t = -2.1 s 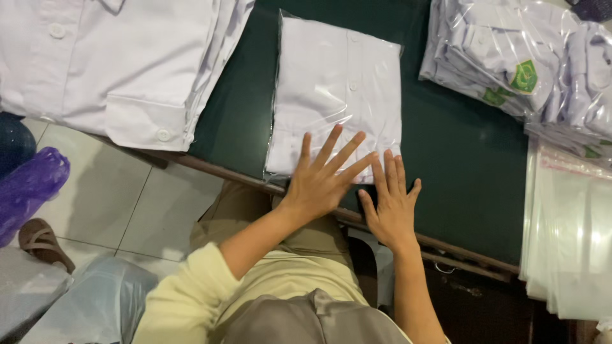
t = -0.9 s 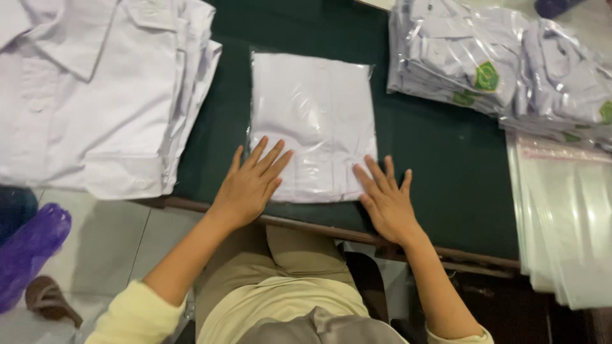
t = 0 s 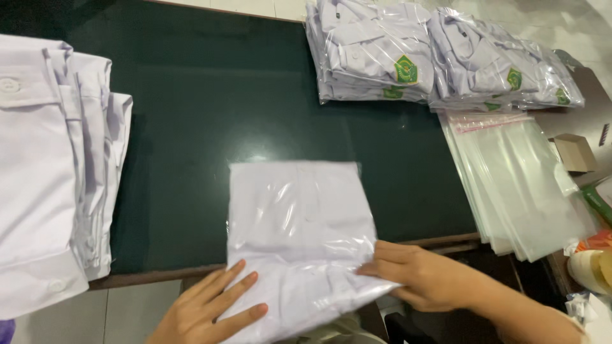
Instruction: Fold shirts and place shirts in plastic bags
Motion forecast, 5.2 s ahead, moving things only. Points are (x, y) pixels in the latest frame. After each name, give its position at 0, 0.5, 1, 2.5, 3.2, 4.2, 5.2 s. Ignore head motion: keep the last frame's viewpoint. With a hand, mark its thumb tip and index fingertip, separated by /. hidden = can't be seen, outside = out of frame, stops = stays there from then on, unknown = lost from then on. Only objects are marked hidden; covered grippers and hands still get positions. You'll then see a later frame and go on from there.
white shirt packed in clear plastic: (301, 244) (381, 118) outside (375, 46) stops
white shirt with green badge: (33, 172) (33, 172) (33, 172) (33, 172) outside (7, 207) (316, 179)
left hand: outside/(268, 310) (214, 208)/(215, 188) (202, 196)/(211, 190) (200, 206)/(206, 200) outside (87, 284)/(75, 236) (280, 149)/(265, 130)
right hand: (384, 290)/(358, 277) (460, 15)/(456, 32) outside/(490, 5) (324, 145)/(326, 143) (330, 143)/(330, 144) (318, 147)/(295, 152) (326, 123)/(335, 111)

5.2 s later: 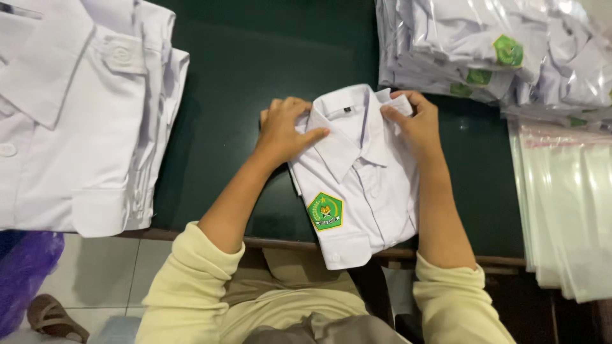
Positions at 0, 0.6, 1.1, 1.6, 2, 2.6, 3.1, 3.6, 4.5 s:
left hand: (329, 138)/(316, 114) (332, 141)/(329, 116) (351, 179)/(351, 166) (362, 235)/(374, 223) (363, 218)/(376, 200) (306, 143)/(289, 139) (289, 145)/(288, 132) (294, 147)/(293, 131) (292, 141)/(300, 120)
right hand: (380, 114)/(392, 103) (401, 124)/(414, 113) (443, 152)/(451, 154) (443, 172)/(452, 174) (439, 151)/(444, 146) (392, 118)/(399, 114) (402, 112)/(402, 118) (389, 107)/(395, 114) (397, 109)/(393, 116)

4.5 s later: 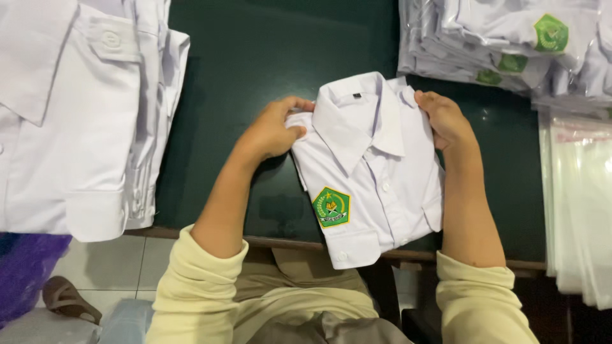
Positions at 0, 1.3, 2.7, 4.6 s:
left hand: (305, 135)/(314, 112) (342, 131)/(329, 102) (362, 137)/(367, 107) (358, 142)/(364, 113)
right hand: (418, 99)/(414, 106) (398, 117)/(429, 93) (367, 278)/(355, 247) (584, 227)/(592, 228)

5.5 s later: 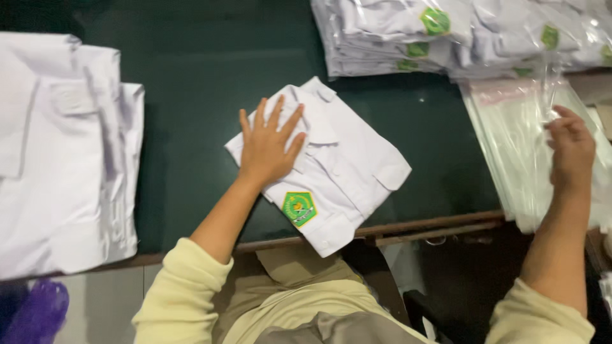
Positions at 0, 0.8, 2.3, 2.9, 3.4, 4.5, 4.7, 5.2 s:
white shirt with green badge: (320, 164) (318, 166) (386, 161) (404, 163) (402, 165) (405, 171) (410, 175) (413, 176)
clear plastic bag: (540, 139) (280, 172) (251, 188) (102, 98) (262, 123) (234, 155) stops
left hand: (303, 142)/(302, 113) (225, 181)/(226, 176) (198, 193)/(184, 194) (97, 99)/outside (346, 181)/(339, 162) (375, 179)/(346, 166) (380, 172)/(348, 165) (407, 180)/(370, 162)
right hand: (547, 129)/(549, 133) (342, 234)/(332, 210) (417, 149)/(437, 148) (441, 148)/(461, 156) (442, 147)/(459, 151) (432, 168)/(465, 154) (430, 177)/(449, 168) (426, 181)/(451, 170)

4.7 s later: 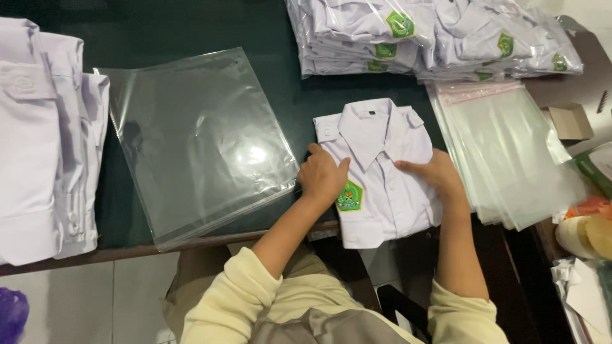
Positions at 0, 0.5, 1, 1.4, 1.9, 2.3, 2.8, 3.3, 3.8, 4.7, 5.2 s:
white shirt with green badge: (380, 172) (383, 172) (374, 170) (369, 168) (382, 167) (414, 193) (340, 241) (372, 229) (373, 230) (351, 246) (340, 214)
clear plastic bag: (203, 148) (203, 148) (203, 148) (203, 148) (203, 173) (215, 155) (253, 143) (248, 148) (267, 147) (252, 150) (272, 174)
left hand: (349, 167)/(320, 160) (373, 174)/(340, 157) (375, 182)/(357, 167) (353, 213)/(353, 185) (212, 252)/(237, 230) (260, 208)/(264, 186) (265, 181)/(276, 170) (277, 197)/(283, 190) (294, 197)/(289, 197) (293, 205)/(303, 173) (364, 254)/(375, 230)
right hand: (396, 171)/(415, 164) (394, 176)/(416, 166) (347, 220)/(391, 159) (366, 190)/(386, 153) (383, 187)/(384, 166) (419, 211)/(420, 218) (350, 254)/(334, 236) (378, 247)/(377, 245) (367, 255)/(364, 252) (354, 265)/(346, 244) (363, 255)/(357, 243)

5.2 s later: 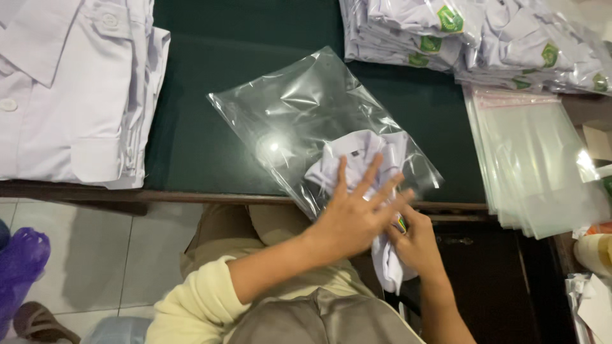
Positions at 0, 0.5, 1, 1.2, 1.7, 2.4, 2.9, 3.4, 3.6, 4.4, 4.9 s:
white shirt with green badge: (371, 191) (374, 188) (391, 191) (401, 181) (362, 152) (364, 160) (365, 158) (360, 156) (357, 153) (349, 146) (280, 127)
clear plastic bag: (320, 139) (382, 173) (405, 187) (415, 197) (377, 172) (366, 167) (364, 163) (361, 162) (359, 159) (352, 146) (285, 134)
left hand: (400, 222)/(414, 200) (428, 307)/(459, 303) (379, 217)/(352, 169) (379, 229)/(364, 184) (317, 196)/(329, 189) (338, 210)/(345, 204) (352, 234)/(340, 215) (336, 224)/(318, 201) (335, 224)/(323, 203) (363, 239)/(349, 177) (320, 186)/(299, 144)
right hand: (389, 233)/(385, 220) (380, 229)/(404, 208) (388, 216)/(397, 203) (398, 203)/(405, 189) (359, 171)/(371, 147) (388, 160)/(395, 141) (325, 189)/(316, 163) (346, 219)/(355, 177) (346, 194)/(349, 162) (391, 179)/(391, 170) (338, 176)/(321, 179)

